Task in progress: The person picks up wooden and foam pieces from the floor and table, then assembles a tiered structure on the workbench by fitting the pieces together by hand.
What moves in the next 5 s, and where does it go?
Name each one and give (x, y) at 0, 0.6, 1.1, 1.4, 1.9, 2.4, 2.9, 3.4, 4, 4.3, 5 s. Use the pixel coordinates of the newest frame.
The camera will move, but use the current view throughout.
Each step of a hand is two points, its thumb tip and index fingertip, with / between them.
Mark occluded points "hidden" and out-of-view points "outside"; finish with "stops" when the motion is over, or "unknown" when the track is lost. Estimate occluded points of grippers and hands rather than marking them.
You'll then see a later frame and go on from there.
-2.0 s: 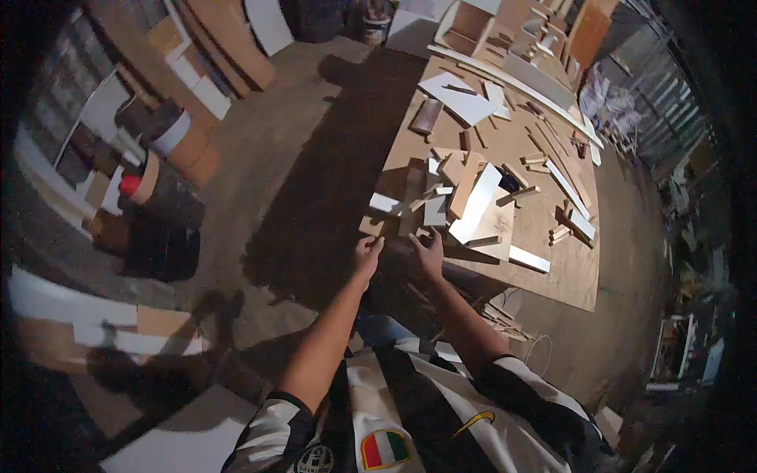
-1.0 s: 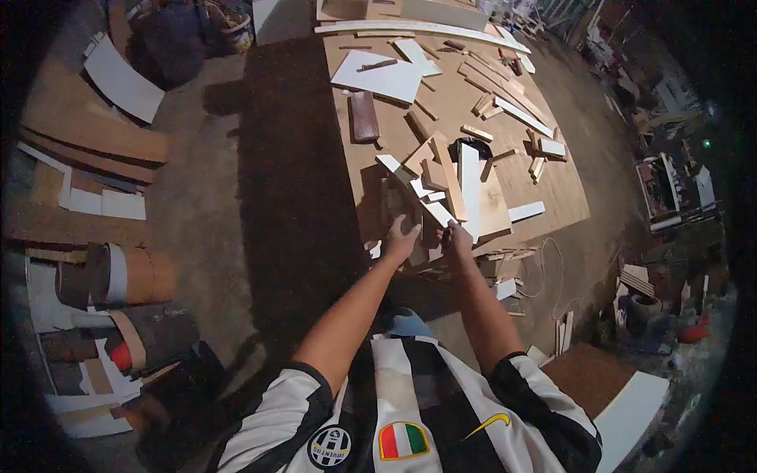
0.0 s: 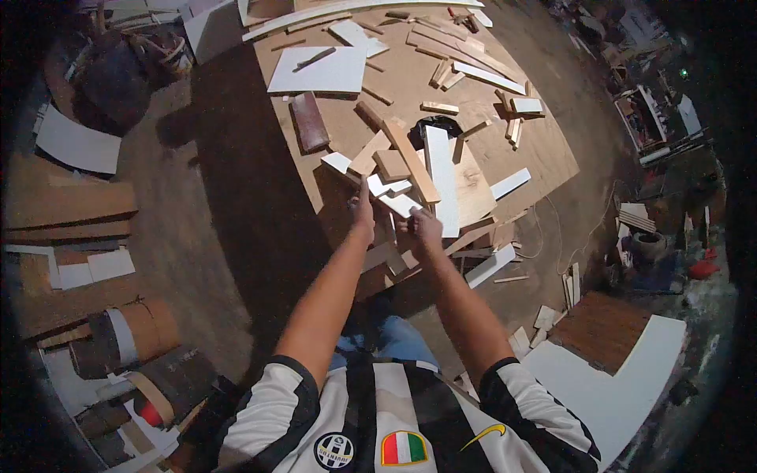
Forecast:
left hand: (365, 179)/(360, 198) (348, 218)/(340, 203) (384, 206)/(364, 213) (395, 207)/(363, 207) (392, 216)/(372, 213) (467, 260)/(464, 257) (571, 226)/(559, 227) (593, 203)/(586, 201) (618, 164)/(612, 165) (626, 150)/(617, 151) (607, 93)/(601, 96)
right hand: (411, 210)/(411, 211) (439, 219)/(440, 222) (431, 209)/(444, 199) (415, 195)/(420, 185) (442, 230)/(445, 223) (494, 248)/(489, 236) (583, 239)/(578, 227) (612, 208)/(605, 200) (631, 165)/(628, 153) (637, 154)/(630, 144) (613, 100)/(607, 94)

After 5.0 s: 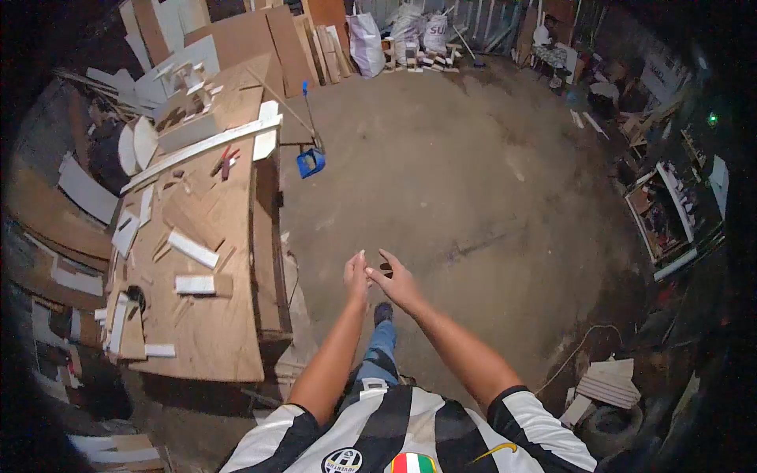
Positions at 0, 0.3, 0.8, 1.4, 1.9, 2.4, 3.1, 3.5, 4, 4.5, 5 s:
left hand: (361, 252)/(362, 256) (374, 170)/(373, 180) (409, 93)/(407, 103) (406, 53)/(405, 60) (406, 31)/(408, 34) (401, 19)/(403, 22) (390, 24)/(388, 28) (391, 31)/(389, 34) (387, 43)/(384, 45) (391, 39)/(391, 44) (375, 28)/(376, 34)
right hand: (370, 269)/(384, 250) (379, 177)/(390, 169) (413, 94)/(420, 94) (409, 48)/(414, 52) (408, 33)/(409, 34) (402, 19)/(403, 21) (394, 21)/(397, 23) (392, 27)/(395, 30) (391, 40)/(394, 41) (396, 39)/(396, 41) (385, 36)/(381, 32)

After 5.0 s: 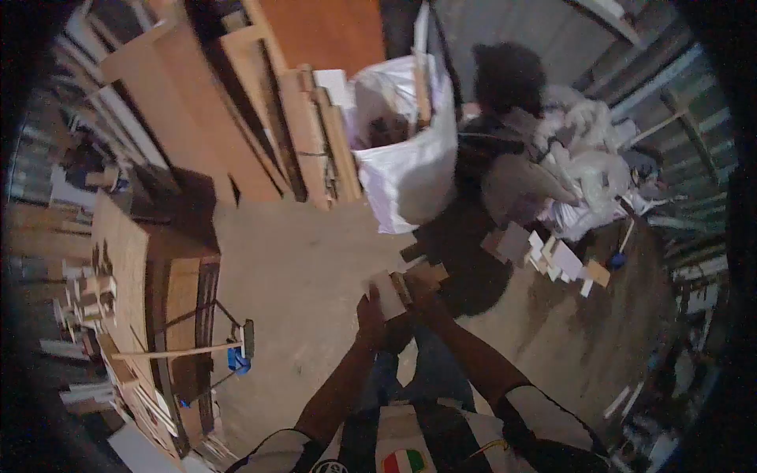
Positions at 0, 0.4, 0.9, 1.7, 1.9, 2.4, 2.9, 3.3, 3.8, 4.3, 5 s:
tiered wooden shelf with white square top: (396, 290) (275, 320) (146, 321) (69, 282) (63, 267) (56, 246) (64, 250) (72, 254) (69, 259) (62, 259) (59, 256)
left hand: (373, 287)/(377, 287) (232, 359)/(241, 338) (166, 342)/(150, 333) (67, 278)/(67, 293) (61, 266)/(59, 280) (65, 247)/(58, 253) (73, 236)/(66, 244) (74, 253)/(72, 258) (75, 255)/(76, 261) (75, 255)/(74, 261) (76, 245)/(73, 256)
right hand: (406, 298)/(406, 275) (264, 343)/(277, 334) (138, 346)/(138, 332) (81, 283)/(79, 273) (78, 267)/(77, 261) (69, 234)/(69, 233) (75, 237)/(75, 239) (84, 245)/(85, 247) (79, 252)/(82, 252) (70, 268)/(68, 254) (72, 264)/(69, 258)

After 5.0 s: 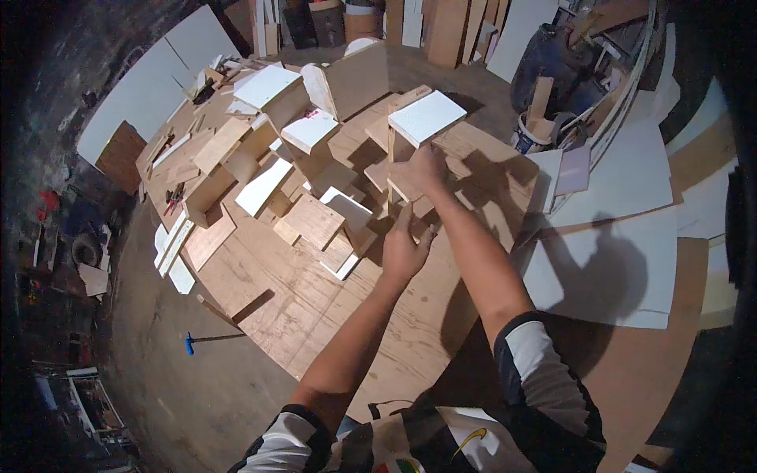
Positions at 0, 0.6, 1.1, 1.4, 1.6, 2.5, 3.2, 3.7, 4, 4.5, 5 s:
tiered wooden shelf with white square top: (412, 154) (407, 158) (391, 172) (384, 199) (384, 199) (384, 199) hidden hidden hidden hidden hidden
left hand: (432, 230)/(408, 200) (419, 233)/(386, 207) (404, 243)/(377, 218) (394, 259)/(376, 239) (389, 282)/(380, 262) outside outside outside outside outside outside
right hand: (389, 169)/(412, 142) (379, 164)/(416, 149) (375, 174)/(411, 151) (396, 209)/(434, 184) (406, 265)/(448, 243) outside outside outside outside outside unknown

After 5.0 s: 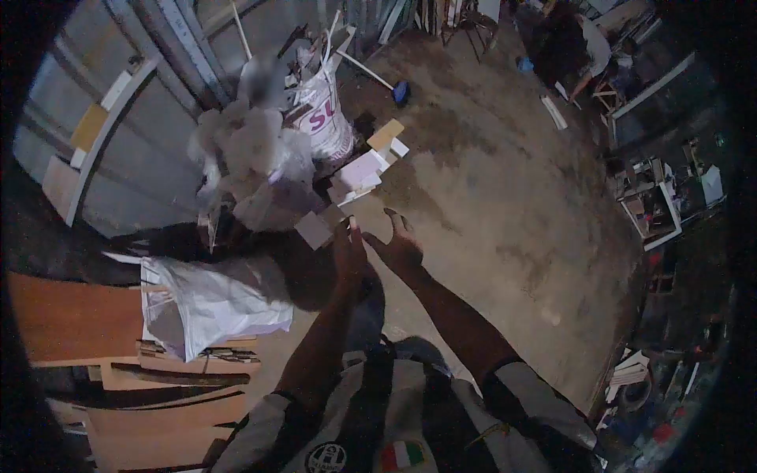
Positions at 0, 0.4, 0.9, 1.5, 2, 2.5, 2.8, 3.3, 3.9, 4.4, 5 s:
tiered shelf with yellowish rectangular wood top: (387, 138) (387, 138) (387, 138) (383, 140) (404, 138) (427, 127) (428, 141) (409, 184) (352, 384) outside outside
left hand: (359, 228)/(349, 217) (399, 171)/(384, 148) (392, 136)/(378, 130) (372, 153)/(363, 155) (391, 140)/(384, 140) (416, 130)/(411, 133) (409, 151)/(404, 156) (404, 210)/(392, 209) (344, 422)/(335, 401) outside outside
right hand: (367, 236)/(390, 210) (392, 163)/(408, 143) (394, 125)/(405, 114) (392, 137)/(400, 126) (420, 137)/(421, 135) (445, 123)/(442, 120) (452, 135)/(450, 129) (415, 200)/(417, 188) (362, 365)/(353, 355) outside outside

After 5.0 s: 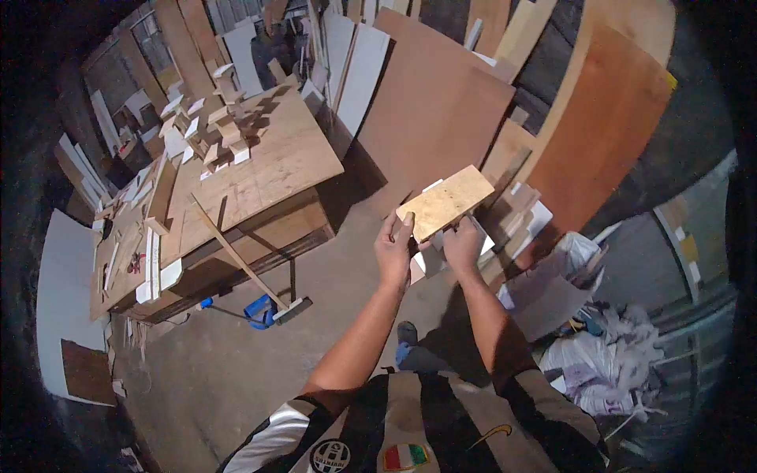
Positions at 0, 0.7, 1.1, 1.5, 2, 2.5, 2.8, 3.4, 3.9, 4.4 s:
tiered shelf with yellowish rectangular wood top: (445, 205) (345, 135) (298, 116) (272, 114) (249, 119) (240, 121) (239, 119) (241, 119) stops
left hand: (410, 217)/(400, 209) (307, 131)/(319, 136) (260, 110)/(270, 115) (245, 106)/(251, 109) (239, 99)/(239, 104) (236, 95)/(232, 109) (237, 94)/(234, 102) (237, 95)/(236, 102) (234, 115)/(239, 120) (256, 112)/(259, 116)
right hand: (453, 230)/(457, 224) (351, 139)/(353, 135) (299, 115)/(300, 111) (273, 109)/(274, 106) (255, 102)/(254, 105) (247, 100)/(248, 105) (246, 93)/(244, 101) (246, 97)/(244, 105) (252, 98)/(252, 93) (267, 109)/(273, 101)

